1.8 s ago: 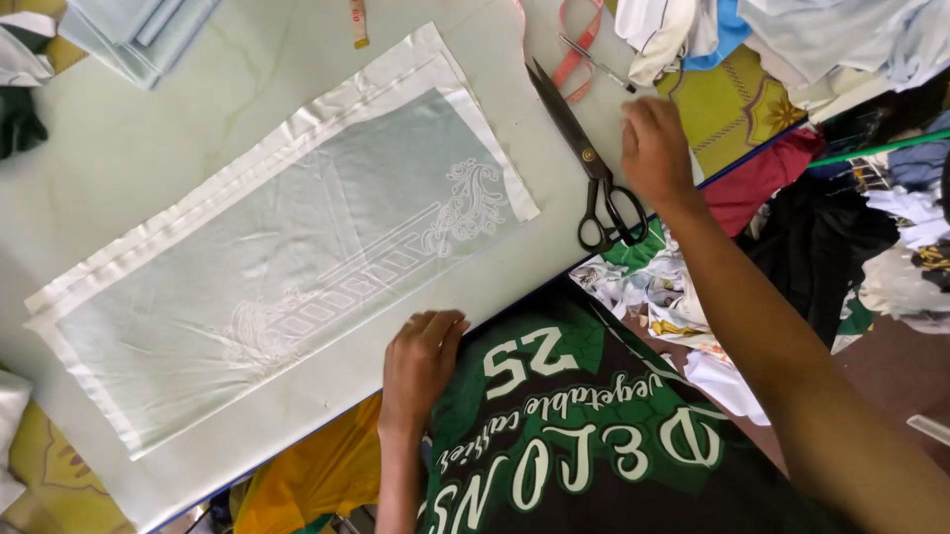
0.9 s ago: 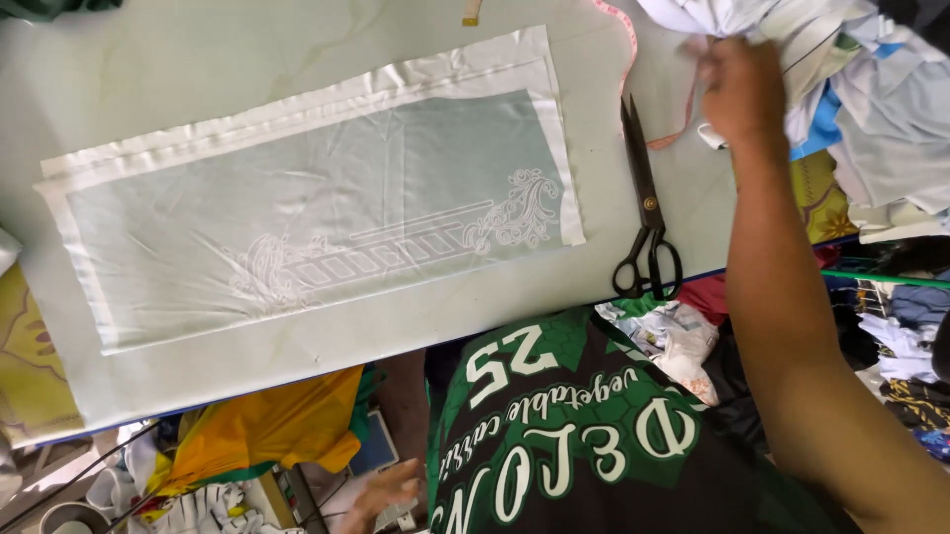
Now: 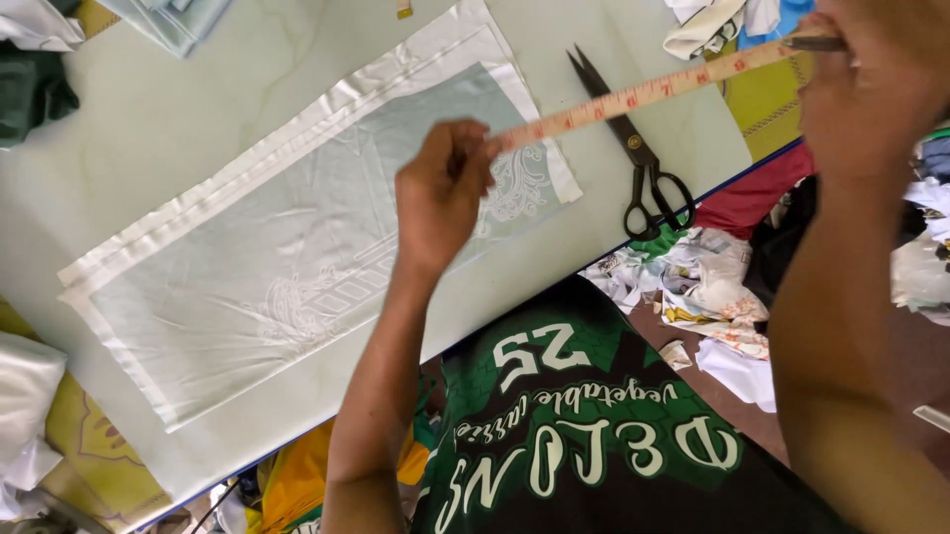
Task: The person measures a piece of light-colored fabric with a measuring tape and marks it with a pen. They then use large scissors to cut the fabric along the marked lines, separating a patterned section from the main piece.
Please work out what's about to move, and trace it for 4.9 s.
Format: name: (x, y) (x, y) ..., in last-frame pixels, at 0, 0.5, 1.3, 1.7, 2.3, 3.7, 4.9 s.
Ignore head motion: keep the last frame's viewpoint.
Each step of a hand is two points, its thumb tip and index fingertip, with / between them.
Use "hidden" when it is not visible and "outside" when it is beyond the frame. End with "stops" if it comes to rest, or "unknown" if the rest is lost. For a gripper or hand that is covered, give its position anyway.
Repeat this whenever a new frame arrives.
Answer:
pink measuring tape: (638, 96) (553, 180) (555, 179) (553, 177) (547, 179) (541, 174) (539, 175)
pen: (816, 44) (582, 262) (577, 266) (576, 256) (636, 153) (547, 65) (514, 67)
left hand: (484, 148)/(486, 146) (493, 119)/(490, 109) (530, 131)/(497, 101) (525, 130)/(494, 97) (517, 128)/(489, 94) (514, 125)/(485, 94) (513, 122)/(484, 80)
right hand: (823, 52)/(801, 29) (603, 248)/(589, 242) (595, 254)/(587, 239) (591, 248)/(587, 237) (628, 164)/(631, 150) (525, 59)/(517, 67) (482, 66)/(475, 68)

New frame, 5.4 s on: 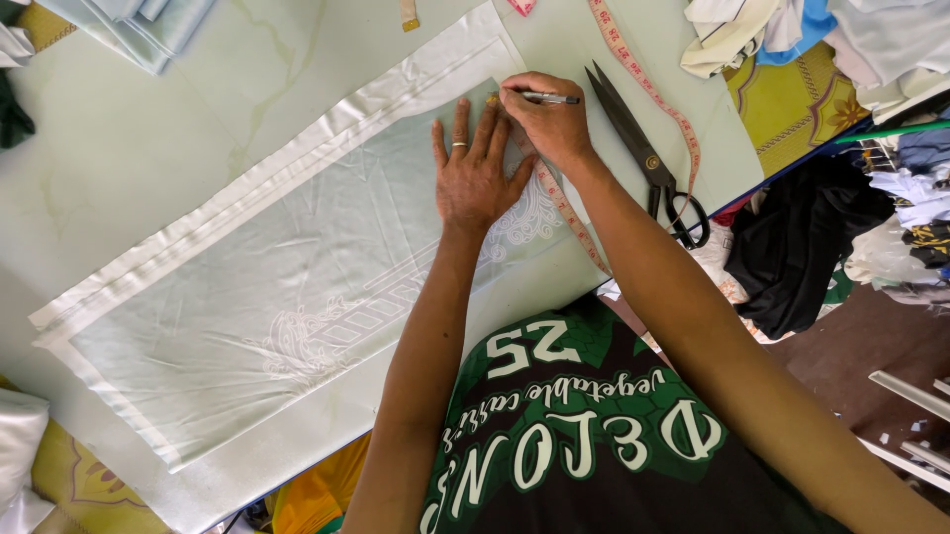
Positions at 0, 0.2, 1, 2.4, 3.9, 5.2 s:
pink measuring tape: (564, 205) (564, 206) (563, 203) (604, 254) (610, 267) (605, 255)
pen: (543, 96) (539, 99) (620, 170) (628, 199) (616, 209) (621, 211)
left hand: (535, 151)/(504, 108) (535, 151)/(504, 106) (538, 160)/(514, 124) (570, 238)/(581, 214) (568, 238)/(580, 216) (570, 209)/(563, 181)
right hand: (504, 91)/(497, 91) (502, 94)/(494, 94) (599, 146)/(592, 134) (597, 201)/(607, 172) (586, 198)/(586, 192) (596, 202)/(595, 199)

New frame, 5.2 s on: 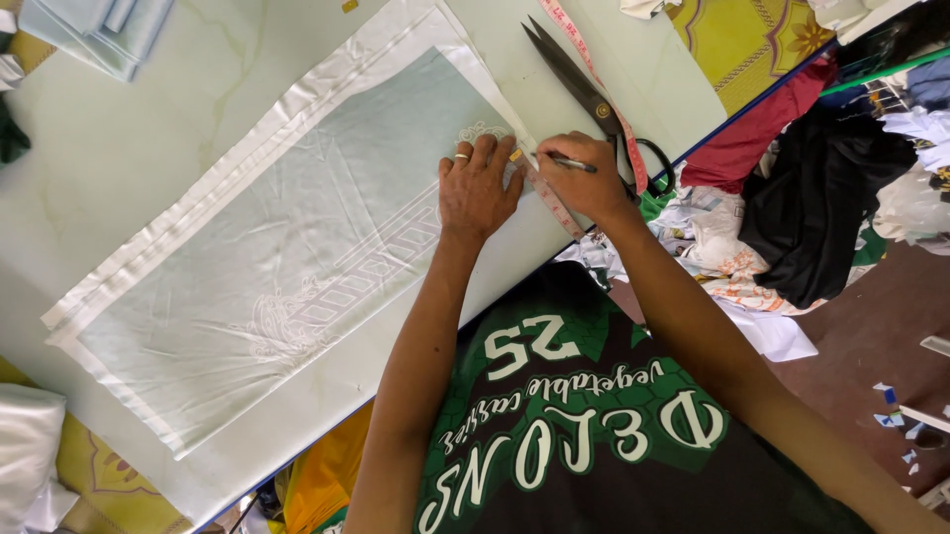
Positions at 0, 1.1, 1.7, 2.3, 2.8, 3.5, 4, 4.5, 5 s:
pink measuring tape: (561, 212) (622, 132) (620, 120) (508, 138) (506, 136) (495, 126) (546, 179) (532, 160) (530, 163)
pen: (566, 162) (557, 166) (559, 208) (547, 160) (547, 158) (548, 146) (528, 114) (489, 69) (461, 57)
left hand: (521, 169)/(510, 141) (520, 168)/(508, 135) (508, 167)/(495, 160) (459, 110)/(449, 99) (487, 119)/(443, 83) (505, 133)/(454, 89) (502, 132)/(454, 89) (501, 131)/(451, 84) (501, 132)/(447, 73)
right hand: (539, 156)/(537, 153) (532, 154)/(529, 149) (536, 198)/(534, 191) (524, 151)/(530, 141) (520, 150)/(528, 140) (524, 143)/(526, 121) (503, 113)/(494, 105) (463, 64)/(455, 72) (439, 53)/(430, 53)

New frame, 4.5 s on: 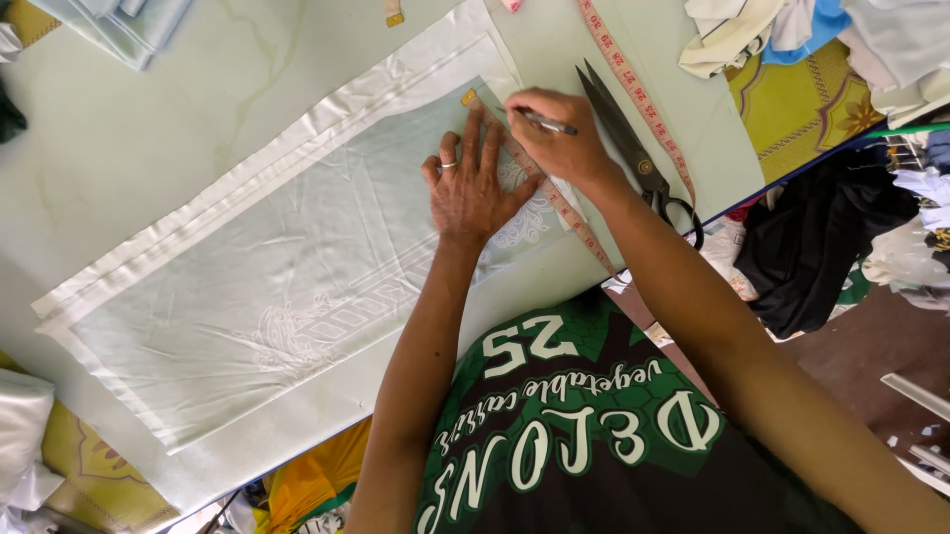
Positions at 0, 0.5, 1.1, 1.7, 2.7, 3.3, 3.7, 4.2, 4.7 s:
pink measuring tape: (568, 212) (567, 214) (514, 215) (541, 257) (613, 268) (606, 272) (594, 273) (575, 268) (502, 265)
pen: (542, 120) (515, 104) (545, 186) (428, 180) (343, 189) (343, 189) (368, 199) (403, 193) (447, 170)
left hand: (541, 177)/(495, 121) (540, 176)/(493, 110) (462, 195)/(431, 167) (420, 183)/(395, 171) (351, 216)/(305, 168) (352, 215)/(314, 165) (344, 221)/(309, 164) stops
right hand: (515, 112)/(506, 118) (492, 96)/(481, 95) (520, 180)/(510, 170) (413, 178)/(412, 157) (334, 189)/(321, 179) (336, 190)/(322, 183) (358, 199)/(345, 193) (393, 191)/(383, 183) (432, 162)/(424, 154)

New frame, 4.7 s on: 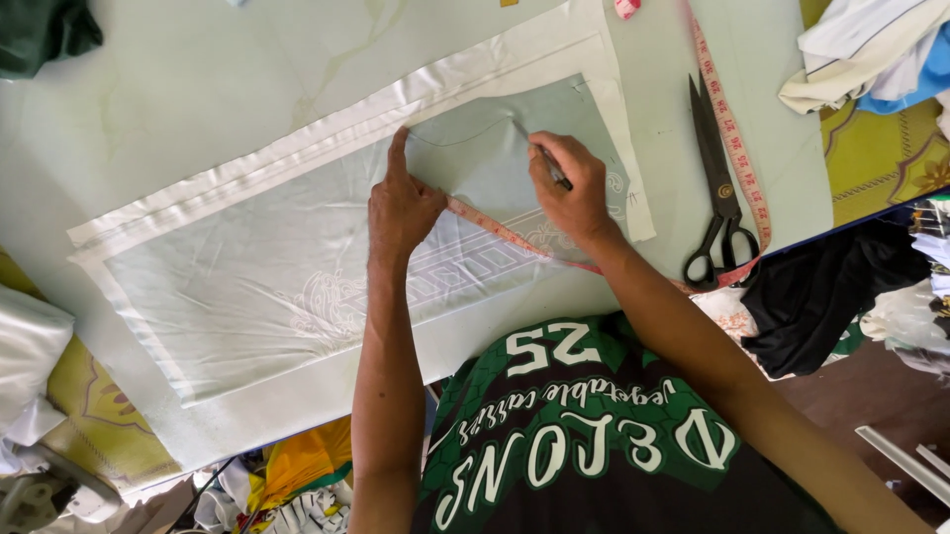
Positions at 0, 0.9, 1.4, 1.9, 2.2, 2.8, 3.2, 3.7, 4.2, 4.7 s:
pink measuring tape: (579, 266) (586, 264) (554, 254) (719, 186) (712, 174) (655, 188) (661, 187) (563, 99) (560, 101) (540, 164)
pen: (548, 162) (606, 132) (599, 255) (561, 224) (538, 205) (497, 171) (509, 165) (614, 72) (614, 71) (594, 134)
left hand: (429, 198)/(404, 131) (432, 200)/(404, 132) (469, 220)/(458, 184) (557, 217)/(554, 212) (471, 197)/(469, 190) (431, 165)/(427, 157) (432, 168)/(429, 145) (429, 171)/(428, 145) (429, 172)/(428, 145) (433, 169)/(427, 159)
right hand: (534, 151)/(529, 142) (592, 121)/(589, 110) (582, 279)/(578, 252) (878, 191)/(870, 171) (612, 166)/(600, 145) (481, 179)/(476, 178) (494, 169)/(488, 172) (605, 90)/(597, 79) (601, 92)/(596, 76) (574, 153)/(573, 147)

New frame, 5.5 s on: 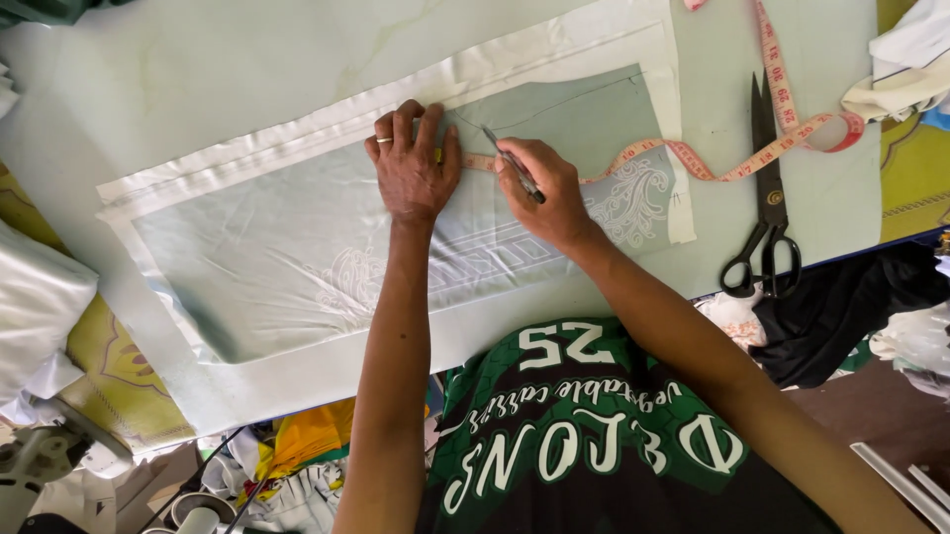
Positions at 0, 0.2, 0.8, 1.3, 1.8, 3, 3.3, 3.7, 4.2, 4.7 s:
pink measuring tape: (675, 148) (670, 141) (670, 141) (670, 141) (670, 141) (670, 141) (670, 141) (670, 141) (581, 170) (592, 182)
pen: (514, 166) (494, 161) (484, 157) (489, 164) (499, 169) (568, 161) (575, 160) (605, 145) (637, 163) (642, 183)
left hand: (452, 127)/(440, 114) (449, 128)/(440, 103) (445, 128)/(439, 102) (445, 128)/(439, 102) (446, 129)/(439, 101) (447, 129)/(441, 100) (448, 129)/(441, 101) (447, 129)/(441, 101) (465, 193)/(465, 177) (483, 175)/(477, 151)
right hand: (499, 160)/(496, 147) (482, 158)/(476, 142) (470, 150)/(466, 133) (478, 158)/(472, 143) (492, 167)/(484, 151) (558, 151)/(550, 141) (565, 147)/(558, 138) (598, 131)/(594, 120) (634, 171)/(619, 160) (619, 189)/(616, 181)

